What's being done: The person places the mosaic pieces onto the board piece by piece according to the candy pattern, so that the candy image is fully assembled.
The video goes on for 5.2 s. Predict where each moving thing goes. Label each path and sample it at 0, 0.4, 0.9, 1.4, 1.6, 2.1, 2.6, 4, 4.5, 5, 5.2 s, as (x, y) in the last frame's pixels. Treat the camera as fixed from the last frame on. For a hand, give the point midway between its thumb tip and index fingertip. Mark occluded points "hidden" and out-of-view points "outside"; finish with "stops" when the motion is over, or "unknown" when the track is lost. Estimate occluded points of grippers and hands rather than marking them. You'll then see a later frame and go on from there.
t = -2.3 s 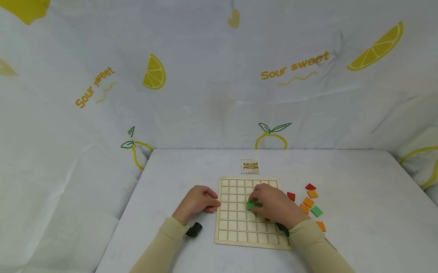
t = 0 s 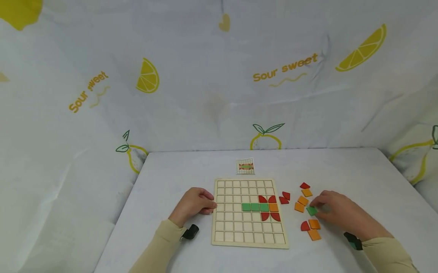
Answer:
green square tile: (312, 211) (293, 204) (254, 201) (239, 206) stops
right hand: (319, 214) (300, 208) (261, 204) (245, 209) (244, 210) (244, 210) (244, 211) (315, 195) (316, 195) (316, 195) (306, 195)

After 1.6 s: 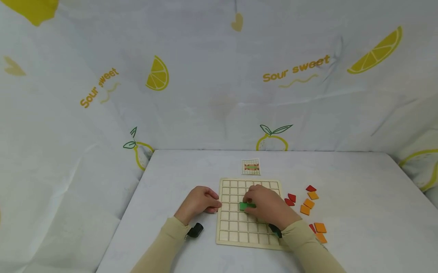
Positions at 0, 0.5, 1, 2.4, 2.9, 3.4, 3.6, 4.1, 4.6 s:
orange square tile: (313, 195) (313, 195) (313, 195) (313, 195) (314, 194) (315, 195) (306, 193) (269, 196) (262, 198)
right hand: (249, 211) (249, 211) (249, 211) (322, 198) (323, 198) (323, 198) (312, 198) (274, 200) (268, 202)

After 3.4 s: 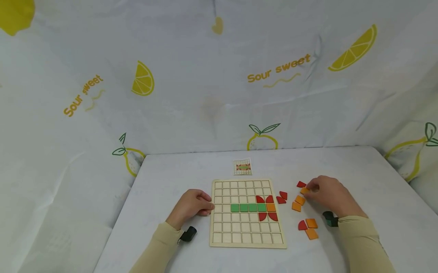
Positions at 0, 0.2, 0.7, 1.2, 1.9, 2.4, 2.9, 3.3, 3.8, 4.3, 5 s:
orange square tile: (305, 191) (296, 190) (259, 195) (253, 197) stops
orange square tile: (311, 223) (311, 223) (311, 223) (311, 223) (311, 223) (311, 223) (311, 223) (311, 223) (311, 222) (306, 216) (264, 209)
right hand: (312, 194) (302, 194) (265, 199) (259, 201) (258, 202) (258, 202) (289, 202) (312, 217) (319, 228) (313, 221) (271, 216)

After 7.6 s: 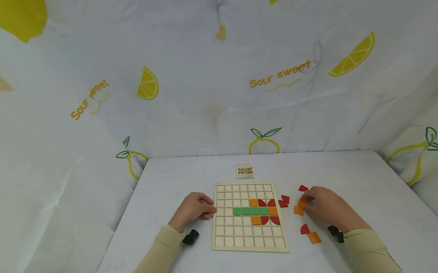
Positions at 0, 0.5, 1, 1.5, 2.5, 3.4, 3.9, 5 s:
orange square tile: (302, 203) (303, 202) (282, 195) (254, 196) (245, 201) stops
right hand: (310, 207) (312, 205) (290, 199) (262, 199) (253, 205) (253, 204) (282, 213) (320, 243)

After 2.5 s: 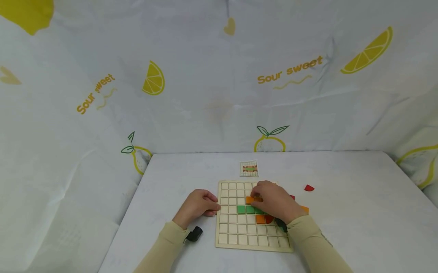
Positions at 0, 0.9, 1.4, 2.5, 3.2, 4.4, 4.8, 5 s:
orange square tile: hidden hidden hidden (320, 239) (282, 219) (252, 217) stops
right hand: (258, 204) (258, 203) (287, 213) (326, 245) (289, 226) (258, 222) stops

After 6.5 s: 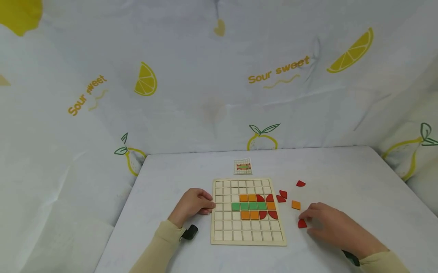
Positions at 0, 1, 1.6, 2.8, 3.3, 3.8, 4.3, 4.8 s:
red quarter-circle tile: (302, 224) (280, 208) (246, 193) (235, 197) stops
right hand: (309, 229) (287, 213) (252, 197) (242, 199) (242, 200) (241, 200) (248, 197) (294, 186)

